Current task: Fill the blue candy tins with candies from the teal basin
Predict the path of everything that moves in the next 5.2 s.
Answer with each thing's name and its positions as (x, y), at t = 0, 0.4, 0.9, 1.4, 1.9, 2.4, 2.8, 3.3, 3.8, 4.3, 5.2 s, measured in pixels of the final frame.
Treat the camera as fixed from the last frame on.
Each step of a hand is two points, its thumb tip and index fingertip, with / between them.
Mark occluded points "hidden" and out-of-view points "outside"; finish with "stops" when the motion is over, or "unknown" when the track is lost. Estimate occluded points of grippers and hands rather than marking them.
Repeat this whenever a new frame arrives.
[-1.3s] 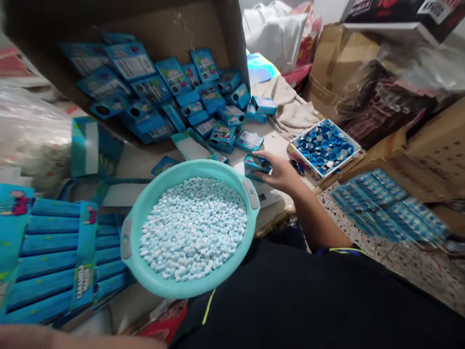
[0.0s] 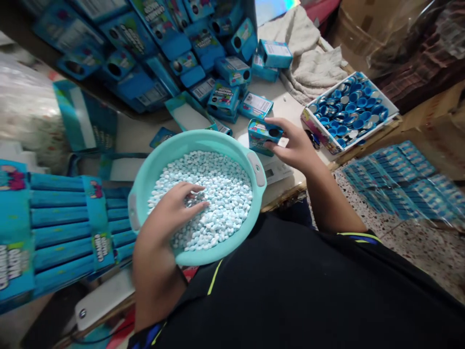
blue candy tin: (264, 136) (190, 188) (176, 197) (183, 186) (193, 192) (181, 186) (177, 186) (180, 185) (187, 189) (254, 120) (264, 135)
handful of pale candies: hidden hidden hidden (212, 204) (179, 175) (166, 184) (173, 184) hidden hidden hidden hidden
left hand: (209, 203)/(204, 192) (198, 206)/(168, 173) (176, 197)/(165, 189) (187, 195)/(176, 184) (196, 202)/(193, 187) (187, 194)/(178, 181) (186, 194)/(176, 182) (187, 194)/(178, 182) (194, 201)/(184, 184) (206, 201)/(204, 185) (211, 198)/(208, 197)
right hand: (268, 145)/(263, 118) (199, 197)/(159, 151) (220, 236)/(214, 197) (205, 221)/(209, 213) (154, 166)/(177, 165) (166, 172)/(174, 174) (181, 182)/(168, 186) (176, 179)/(165, 178) (174, 179)/(175, 170) (247, 132)/(251, 110) (305, 145)/(302, 139)

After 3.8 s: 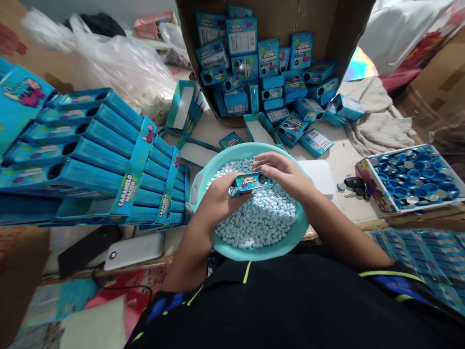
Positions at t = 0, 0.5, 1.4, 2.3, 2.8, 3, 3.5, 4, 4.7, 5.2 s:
blue candy tin: (251, 182) (335, 148) (329, 163) stops
left hand: (255, 194)/(250, 177) (256, 199)/(257, 185) (262, 198)/(256, 197) (253, 190)/(250, 191) (254, 189)/(252, 189) (253, 190)/(253, 190) (251, 192)/(251, 191) stops
right hand: (258, 170)/(253, 163) (330, 156)/(340, 140) (366, 187)/(364, 181) (271, 212)/(267, 213) (284, 205)/(280, 213) (349, 164)/(338, 165) (345, 163)/(338, 166) (351, 170)/(329, 167) (406, 185)/(384, 178) (394, 182)/(374, 178)

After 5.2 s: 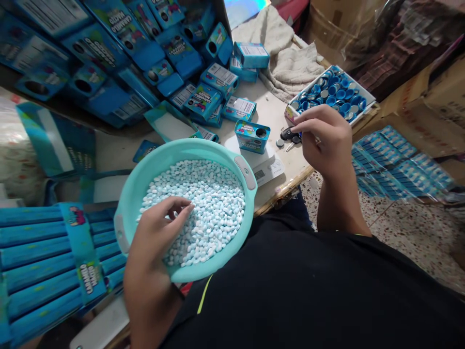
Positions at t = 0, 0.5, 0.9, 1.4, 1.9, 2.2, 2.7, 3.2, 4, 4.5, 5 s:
blue candy tin: (252, 137) (252, 137) (252, 137) (252, 137) (252, 137) (252, 137) (252, 137) (252, 137) (252, 137) (252, 137) (246, 125)
left hand: (192, 207)/(191, 207) (195, 216)/(187, 212) (194, 213)/(184, 213) (197, 212)/(189, 217) (194, 219)/(188, 219) (199, 223)/(199, 219) (195, 204)/(192, 207) (197, 206)/(194, 206) stops
right hand: (303, 132)/(286, 135) (213, 215)/(199, 198) (206, 202)/(207, 202) (262, 125)/(260, 124) (205, 208)/(203, 202) (202, 219)/(209, 217) (203, 217)/(204, 212) (257, 141)/(249, 136) (295, 126)/(289, 117) (285, 131)/(278, 122) (246, 142)/(240, 126)

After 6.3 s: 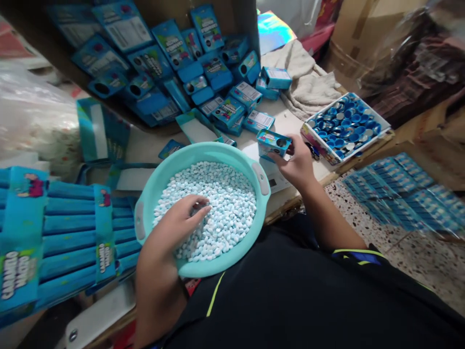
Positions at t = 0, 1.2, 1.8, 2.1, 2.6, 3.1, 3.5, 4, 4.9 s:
blue candy tin: (275, 145) (271, 148) (280, 157) (250, 172) (160, 215) outside outside outside outside
left hand: (213, 206)/(209, 205) (218, 212)/(211, 213) (212, 213)/(213, 207) (208, 212)/(205, 199) (182, 226)/(89, 224) unknown
right hand: (269, 154)/(278, 141) (301, 153)/(299, 150) (274, 175)/(284, 147) unknown

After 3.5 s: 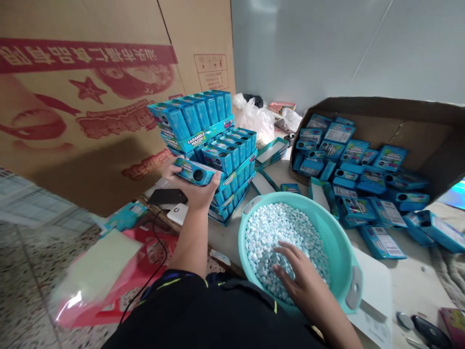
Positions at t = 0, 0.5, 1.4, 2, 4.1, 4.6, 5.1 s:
blue candy tin: (195, 173) (215, 164) (210, 163) stops
bunch of blue round caps: hidden hidden hidden hidden outside outside (418, 285)
left hand: (218, 170)/(179, 168) (226, 167)/(222, 145) (292, 17)/(277, 16) (287, 98)/(287, 87) unknown
right hand: (275, 264)/(271, 252) (274, 265)/(269, 254) (275, 263)/(268, 256) (276, 259)/(271, 251) outside outside unknown

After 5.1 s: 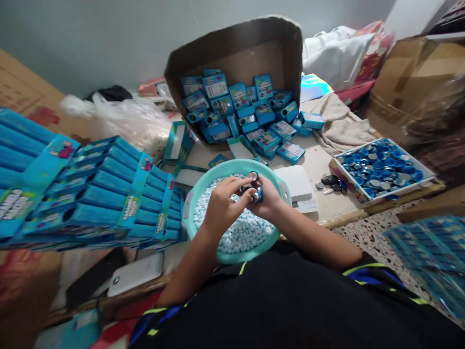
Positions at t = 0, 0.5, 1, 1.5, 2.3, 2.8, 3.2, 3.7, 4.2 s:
bunch of blue round caps: (308, 171) (257, 194) (255, 201) (255, 200) (255, 201) (237, 219) (242, 218) (247, 212) (246, 211)
blue round cap: hidden (242, 198) (46, 242) (64, 239) (86, 230) (65, 228) stops
blue round cap: hidden hidden hidden hidden hidden hidden (233, 208) (37, 218) (82, 213)
left hand: (252, 189)/(255, 180) (253, 195)/(256, 195) (77, 218)/(76, 220) (96, 213)/(67, 224) (107, 214)/(90, 224) (151, 220)/(116, 221) (233, 219)/(236, 213) (44, 208)/(61, 199) (96, 202)/(95, 203)

